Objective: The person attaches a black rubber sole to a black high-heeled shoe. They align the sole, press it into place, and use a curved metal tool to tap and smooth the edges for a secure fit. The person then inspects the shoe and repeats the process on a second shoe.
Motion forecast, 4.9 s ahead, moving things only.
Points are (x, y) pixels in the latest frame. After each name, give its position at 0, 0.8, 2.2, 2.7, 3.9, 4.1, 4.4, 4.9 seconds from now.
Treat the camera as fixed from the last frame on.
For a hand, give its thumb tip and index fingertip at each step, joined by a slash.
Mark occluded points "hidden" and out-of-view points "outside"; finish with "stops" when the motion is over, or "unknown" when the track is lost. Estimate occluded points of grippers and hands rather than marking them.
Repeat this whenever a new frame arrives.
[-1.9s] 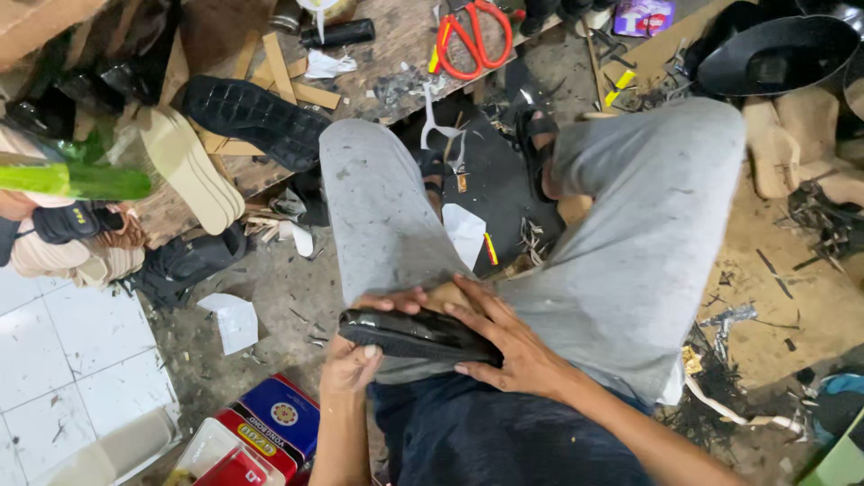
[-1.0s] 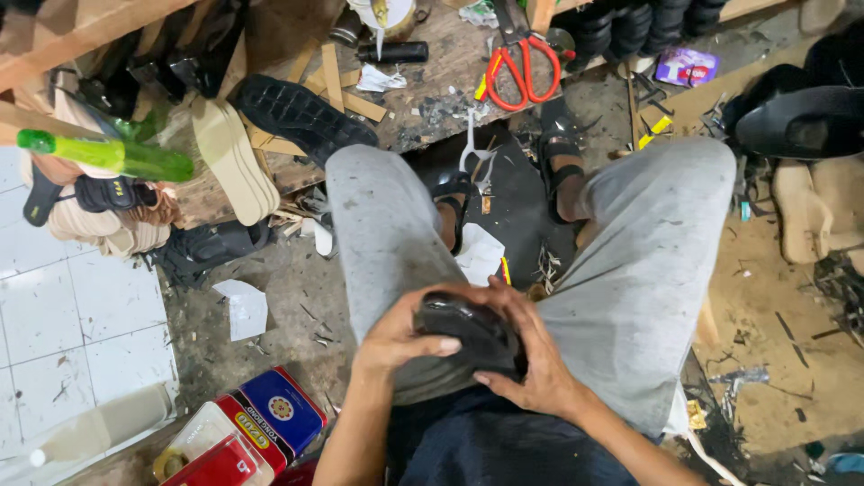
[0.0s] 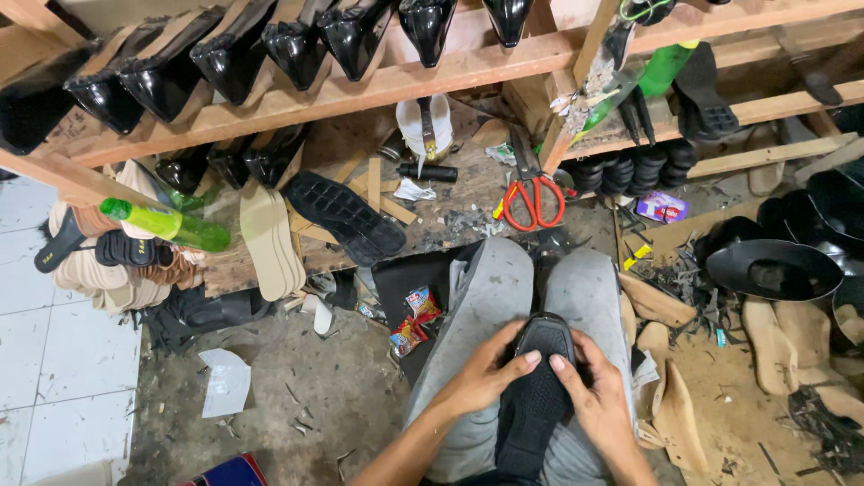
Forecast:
black shoe with rubber sole on wooden last: (533, 394) (547, 371) (529, 372) (533, 374) (531, 395) stops
left hand: (537, 360)/(541, 326) (556, 332)/(556, 300) (534, 344)/(527, 306) (539, 379)/(523, 322) (541, 385)/(539, 335) (537, 387)/(537, 333) (533, 381)/(531, 327) (526, 370)/(524, 334)
right hand: (555, 359)/(558, 333) (573, 324)/(577, 302) (541, 345)/(556, 303) (545, 351)/(547, 320) (560, 377)/(558, 342) (558, 385)/(557, 347) (549, 377)/(549, 345) (545, 380)/(565, 336)

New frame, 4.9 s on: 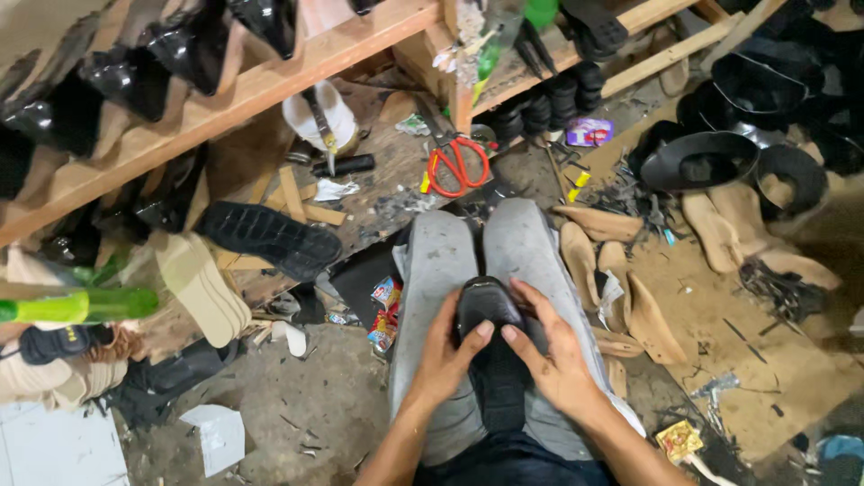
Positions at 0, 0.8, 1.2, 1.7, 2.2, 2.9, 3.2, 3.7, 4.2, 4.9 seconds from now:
black shoe with rubber sole on wooden last: (497, 354) (491, 327) (490, 334) (490, 329) (516, 351) (492, 338) (499, 342) (510, 349) (488, 368) (468, 351)
curved metal hammer with black handle: hidden hidden hidden hidden hidden outside outside outside (592, 306) (515, 262)
left hand: (488, 326)/(480, 292) (469, 331)/(460, 291) (460, 273)/(456, 237) (481, 254)/(496, 247) (516, 284)/(523, 268) (484, 273)/(494, 259) (492, 274)/(501, 260) (503, 286)/(506, 268) (459, 322)/(466, 300) (428, 314)/(423, 282)
right hand: (507, 330)/(515, 282) (540, 460)/(522, 427) (583, 423)/(571, 396) (695, 414)/(693, 398) outside outside outside outside (589, 328)/(589, 291) (530, 285)/(532, 234)

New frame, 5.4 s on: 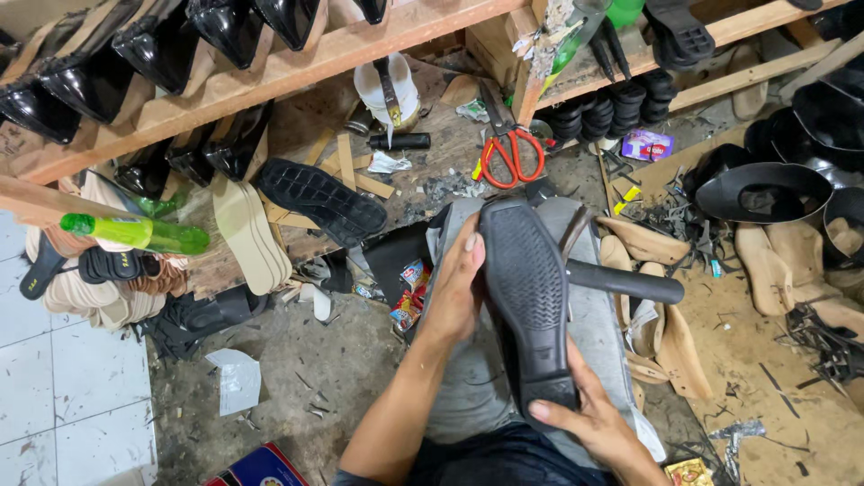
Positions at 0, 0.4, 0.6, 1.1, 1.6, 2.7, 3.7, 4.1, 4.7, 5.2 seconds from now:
black shoe with rubber sole on wooden last: (527, 305) (515, 332) (515, 359) (512, 350) (513, 336) (511, 322) (518, 348) (514, 347) (508, 326) (512, 313)
curved metal hammer with black handle: (591, 274) (590, 279) (592, 280) (606, 322) (592, 294) (608, 263) (678, 309) (611, 298) (578, 259) (588, 235)
left hand: (477, 236)/(498, 206) (506, 277)/(512, 215) (526, 308)/(521, 251) (515, 229)/(545, 249) (512, 216)/(541, 245) (530, 214)/(535, 203) (544, 238)/(538, 246) (534, 234)/(552, 241) (512, 212)/(549, 247) (513, 207)/(549, 242)
right hand: (533, 411)/(543, 332) (598, 311)/(599, 273) (590, 295)/(590, 254) (594, 309)/(574, 293) (583, 291)/(572, 285) (588, 286)/(632, 189) (650, 300)/(643, 279) (604, 291)/(588, 277) (565, 274)/(562, 264) (566, 256)/(562, 254)

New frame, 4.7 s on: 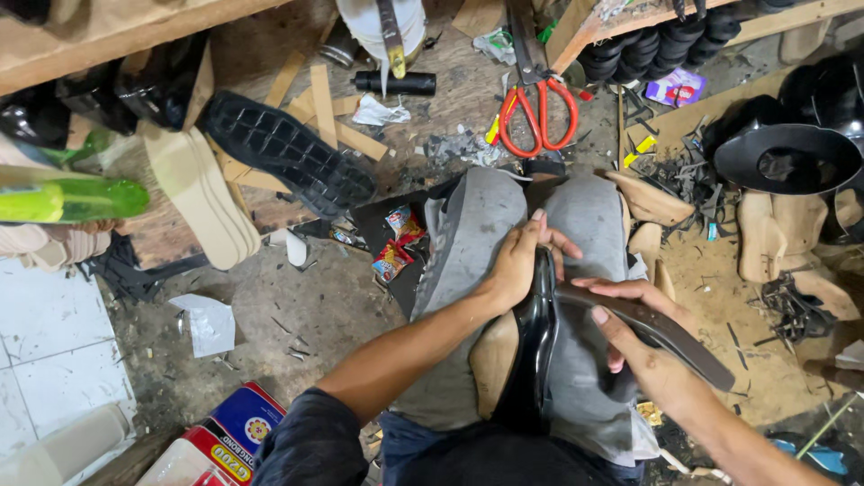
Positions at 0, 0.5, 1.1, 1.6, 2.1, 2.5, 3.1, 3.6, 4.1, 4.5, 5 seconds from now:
black shoe with rubber sole on wooden last: (520, 346) (526, 332) (527, 339) (525, 354) (618, 340) (634, 314) (655, 405) (663, 467) outside outside outside
curved metal hammer with black handle: (637, 332) (645, 299) (641, 294) (648, 309) (825, 394) (828, 463) outside outside outside outside outside
left hand: (538, 212)/(575, 255) (539, 203)/(574, 248) (538, 204)/(574, 247) (538, 213)/(570, 248) (702, 250)/(737, 241) (712, 206)/(751, 232) (729, 343)/(771, 343) (737, 432)/(765, 410) (744, 483)/(766, 455) outside/(762, 475) outside/(764, 444)
right hand: (602, 315)/(598, 297) (603, 288)/(594, 276) (608, 271)/(599, 258) (616, 276)/(609, 264) (820, 377)/(804, 332) (791, 428)/(810, 392) outside/(778, 440) outside outside outside outside/(754, 470)

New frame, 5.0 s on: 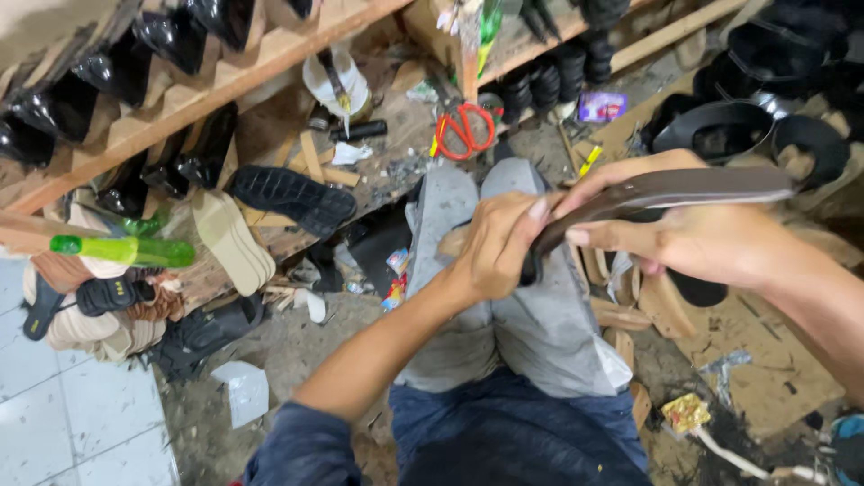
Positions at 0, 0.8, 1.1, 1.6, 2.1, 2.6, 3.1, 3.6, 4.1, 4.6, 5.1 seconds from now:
black shoe with rubber sole on wooden last: (524, 259) (499, 289) (496, 285) (495, 280) (495, 278) (494, 276) (495, 273) (492, 272) (489, 269) (487, 277) (462, 173)
curved metal hammer with black handle: (668, 203) (622, 372) (645, 362) (628, 367) (620, 354) (615, 321) (611, 323) (600, 287) (574, 249) (567, 236) (563, 420)
left hand: (540, 211)/(571, 198) (497, 265)/(506, 268) (506, 273)/(508, 282) (507, 275)/(493, 278) (512, 286)/(483, 274) (516, 290)/(482, 273) (516, 292)/(490, 276) (516, 293)/(491, 274) (512, 289)/(490, 271) (507, 302)/(498, 284) (429, 202)/(427, 158)
right hand: (586, 243)/(577, 222) (596, 364)/(580, 340) (592, 369)/(586, 348) (581, 356)/(574, 338) (584, 334)/(575, 320) (565, 327)/(561, 307) (571, 306)/(569, 296) (556, 277)/(556, 270) (528, 237)/(532, 233) (527, 227)/(527, 207) (586, 186)/(584, 147)

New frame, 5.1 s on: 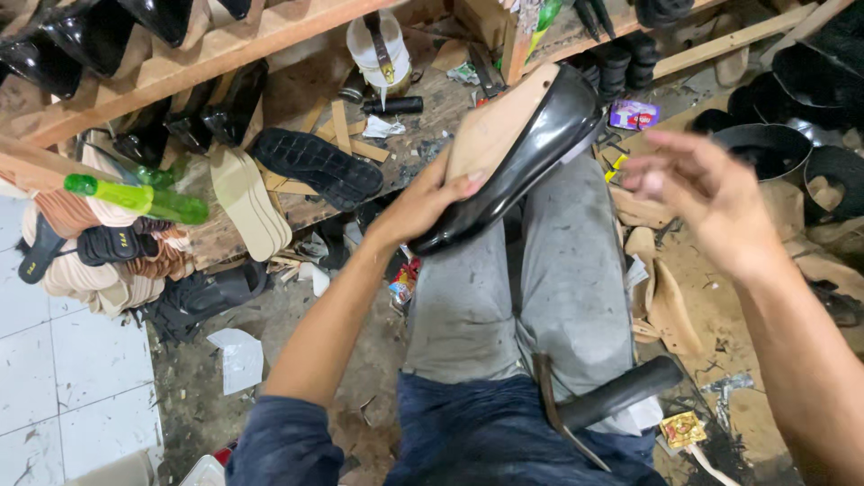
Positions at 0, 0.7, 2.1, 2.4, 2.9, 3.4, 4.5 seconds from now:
black shoe with rubber sole on wooden last: (513, 155) (560, 139) (538, 318) (540, 310) (534, 299) (533, 282) (539, 255)
curved metal hammer with black handle: (587, 409) (587, 409) (658, 385) (662, 310) (648, 287) (648, 239) (644, 202)
left hand: (477, 181)/(475, 135) (544, 150)/(556, 128) (519, 322)/(521, 264) (531, 259)/(543, 227) (538, 228)/(549, 218) (547, 216)/(551, 211) (549, 199)/(553, 195)
right hand: (652, 182)/(652, 140) (639, 96)/(620, 106) (624, 395)/(632, 374) (642, 300)/(629, 277) (634, 267)/(614, 258) (603, 237)/(593, 230) (611, 192)/(598, 190)

